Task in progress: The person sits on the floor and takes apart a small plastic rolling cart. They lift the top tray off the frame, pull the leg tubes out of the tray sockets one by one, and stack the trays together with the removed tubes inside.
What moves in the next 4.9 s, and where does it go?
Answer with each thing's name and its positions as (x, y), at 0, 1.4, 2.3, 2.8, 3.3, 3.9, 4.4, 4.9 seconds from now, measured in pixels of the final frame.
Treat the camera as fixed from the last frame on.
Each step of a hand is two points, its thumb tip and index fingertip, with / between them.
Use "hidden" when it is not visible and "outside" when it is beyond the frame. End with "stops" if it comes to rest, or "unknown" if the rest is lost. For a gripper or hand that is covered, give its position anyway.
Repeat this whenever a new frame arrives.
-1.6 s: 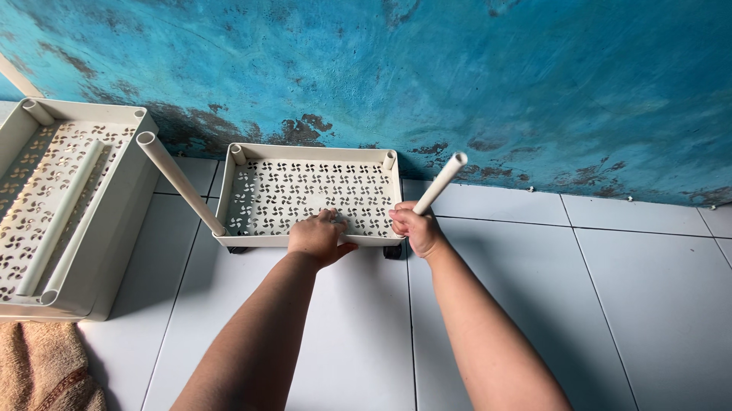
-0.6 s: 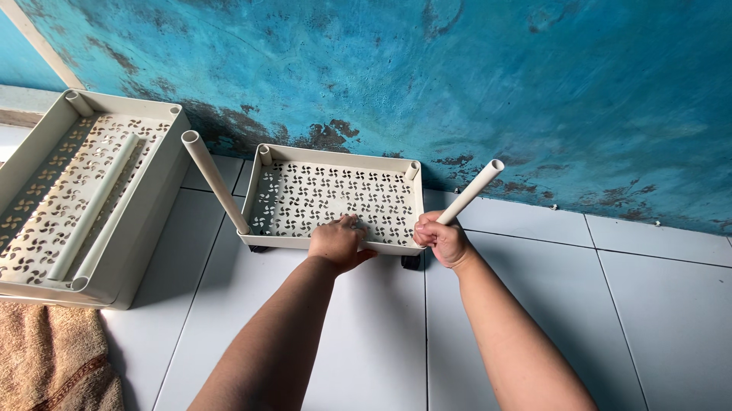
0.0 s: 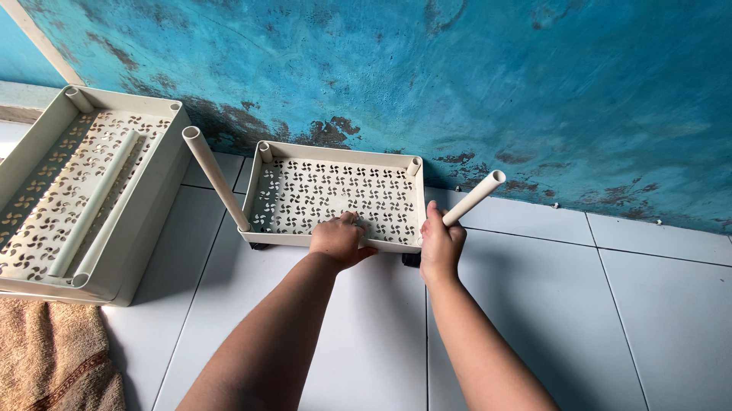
white perforated tray with black wheels: (336, 200) (336, 207) (336, 207) (336, 207) (336, 207) (345, 218) (359, 231) (347, 236)
white plastic tube: (462, 208) (420, 242) outside (30, 201) (55, 199) stops
white plastic tube: (220, 183) (220, 183) (220, 183) (220, 183) (231, 183) (265, 190) (293, 220) (285, 231)
left hand: (376, 255)/(359, 233) (290, 283)/(284, 248) (7, 231)/(5, 239) (40, 245)/(40, 244) (47, 239)/(40, 233) (191, 252)/(169, 221) (258, 241)/(280, 249) (274, 242)/(282, 253)
right hand: (429, 207)/(430, 226) (379, 229)/(367, 243) (21, 303)/(35, 274) (208, 239)/(217, 227) (208, 205)/(237, 190) (246, 210)/(250, 230) (276, 239)/(275, 258) (259, 238)/(266, 263)

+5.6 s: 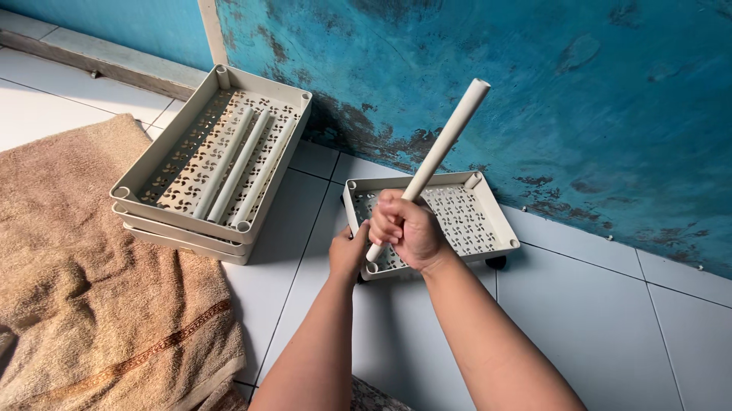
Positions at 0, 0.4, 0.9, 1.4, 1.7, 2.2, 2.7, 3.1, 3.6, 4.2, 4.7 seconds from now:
white perforated tray with black wheels: (435, 223) (433, 214) (435, 219) (434, 213) (434, 213) (434, 213) (434, 213) (436, 216) (431, 215) (465, 156) (247, 125)
white plastic tube: (426, 171) (432, 197) (333, 192) (259, 157) (258, 135) (258, 163) (258, 163) (258, 163) (258, 163) (258, 163) hidden
left hand: (366, 224)/(364, 227) (371, 235)/(368, 218) (349, 215)/(353, 216) (211, 164)/(214, 148) (201, 160)/(197, 142) (232, 166)/(223, 151) (331, 184)/(328, 171) (378, 223)/(354, 206) (361, 234)/(352, 217) (367, 217)/(346, 194) (161, 185)/(128, 178)
right hand: (385, 202)/(398, 217) (406, 206)/(409, 214) (333, 204)/(332, 195) (257, 157)/(256, 152) (235, 168)/(251, 154) (294, 193)/(301, 176) (459, 220)/(474, 210) (478, 248)/(520, 249) (463, 246)/(481, 248) (470, 208)/(477, 187) (310, 141)/(310, 136)

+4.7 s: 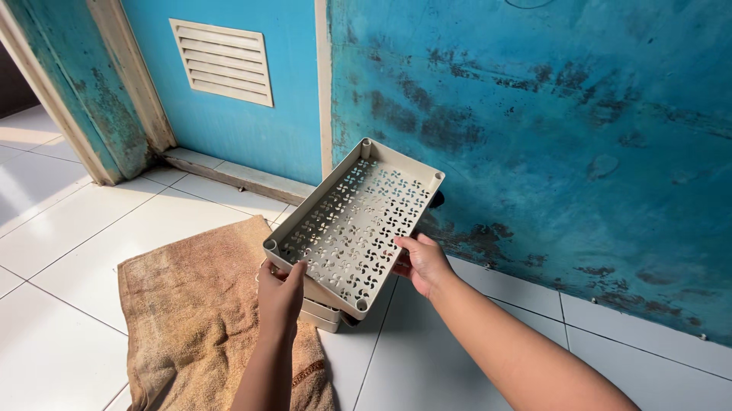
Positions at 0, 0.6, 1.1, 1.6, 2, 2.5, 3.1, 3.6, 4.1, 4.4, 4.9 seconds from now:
white perforated tray with black wheels: (355, 226) (321, 230) (319, 236) (316, 232) (319, 235) (319, 235) (319, 235) (319, 235) (319, 235) (319, 232) (293, 204)
left hand: (303, 263)/(281, 258) (283, 263)/(256, 262) (283, 261)/(258, 266) (267, 259)/(235, 270) (242, 276)/(222, 272) (244, 335)/(241, 315) (253, 288)/(253, 273) (296, 297)/(255, 310) (318, 285)/(308, 294) (316, 277)/(314, 281) (281, 287)/(280, 279)
right hand: (396, 237)/(395, 233) (361, 233)/(358, 232) (355, 244)/(371, 234) (365, 257)/(375, 247) (424, 279)/(422, 275) (507, 322)/(497, 323) (443, 331)/(430, 322) (354, 300)/(355, 286) (352, 302)/(354, 285) (357, 303)/(358, 286) (382, 296)/(380, 277)

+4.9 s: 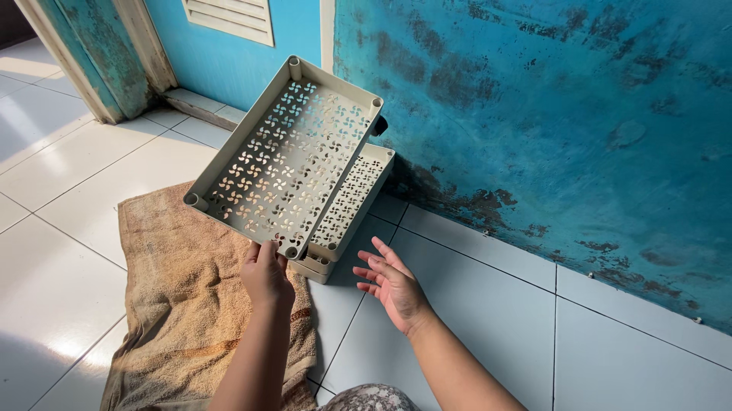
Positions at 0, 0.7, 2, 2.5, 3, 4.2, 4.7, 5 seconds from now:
white perforated tray with black wheels: (288, 158) (567, 268) (549, 278) stops
white plastic tube: hidden (315, 205) (315, 205) (315, 205) (315, 205) (346, 205) (514, 211) (598, 299)
left hand: (273, 242)/(273, 234) (477, 286)/(484, 276) (477, 265)/(468, 270) (466, 259)/(462, 253) (385, 216)/(385, 211) (329, 233)/(323, 226) (472, 250)/(467, 242) (537, 310)/(540, 299)
right hand: (373, 259)/(375, 240) (702, 332)/(676, 328) (627, 344)/(620, 345) (619, 346)/(642, 337) (549, 305)/(560, 294) (440, 287)/(444, 277) (513, 281)/(499, 270) (596, 286)/(585, 287)

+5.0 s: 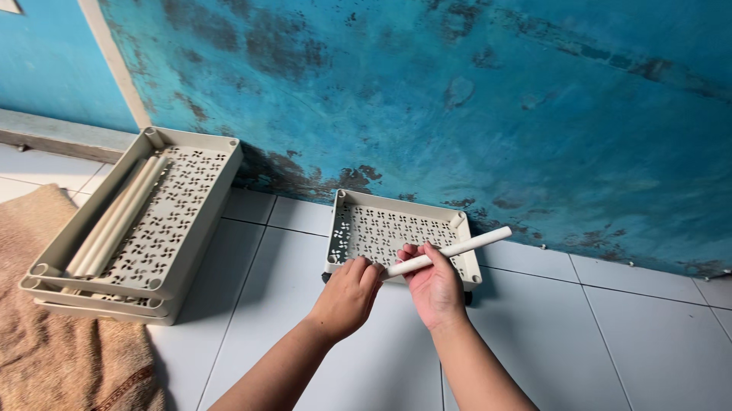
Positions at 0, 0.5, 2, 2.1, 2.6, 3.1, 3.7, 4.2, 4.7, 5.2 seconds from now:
white perforated tray with black wheels: (398, 237) (398, 237) (396, 247) (397, 248) (395, 250) (394, 256) (392, 261) (388, 263) (390, 262) (389, 255)
white plastic tube: (441, 253) (553, 261) (508, 199) (513, 198) (494, 197) (494, 196) (497, 210) (495, 208) (493, 209) (487, 187)
left hand: (379, 284)/(382, 271) (388, 262)/(369, 285) (332, 222)/(328, 240) (332, 222)/(327, 238) (332, 224)/(327, 239) (331, 227)/(325, 241) (332, 228)/(324, 240) (330, 227)/(323, 239) (331, 222)/(325, 236) (326, 220)/(320, 236)
right hand: (429, 244)/(421, 248) (555, 239)/(547, 259) (501, 186)/(501, 198) (504, 187)/(503, 198) (485, 187)/(488, 198) (482, 188)/(487, 200) (489, 200)/(483, 210) (481, 197)/(484, 213) (483, 197)/(478, 209) (454, 250)/(454, 258)

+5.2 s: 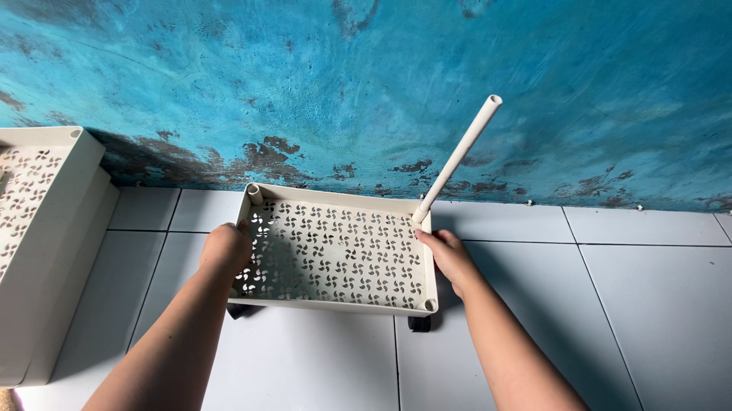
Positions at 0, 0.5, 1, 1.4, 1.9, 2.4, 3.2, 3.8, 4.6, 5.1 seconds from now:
white plastic tube: hidden outside outside outside outside outside outside outside (273, 226) (415, 235)
left hand: (243, 221)/(243, 240) (240, 215)/(242, 239) (218, 211)/(191, 200) (116, 264)/(93, 240) outside outside outside outside (182, 336)/(168, 324) (246, 236)/(207, 220)
right hand: (417, 233)/(422, 239) (420, 231)/(422, 228) (414, 236)/(438, 209) (330, 249)/(340, 217) (86, 303)/(80, 267) (38, 350)/(28, 315) (79, 359)/(69, 326) (100, 354)/(95, 327) (249, 256)/(232, 240) (379, 215)/(394, 245)

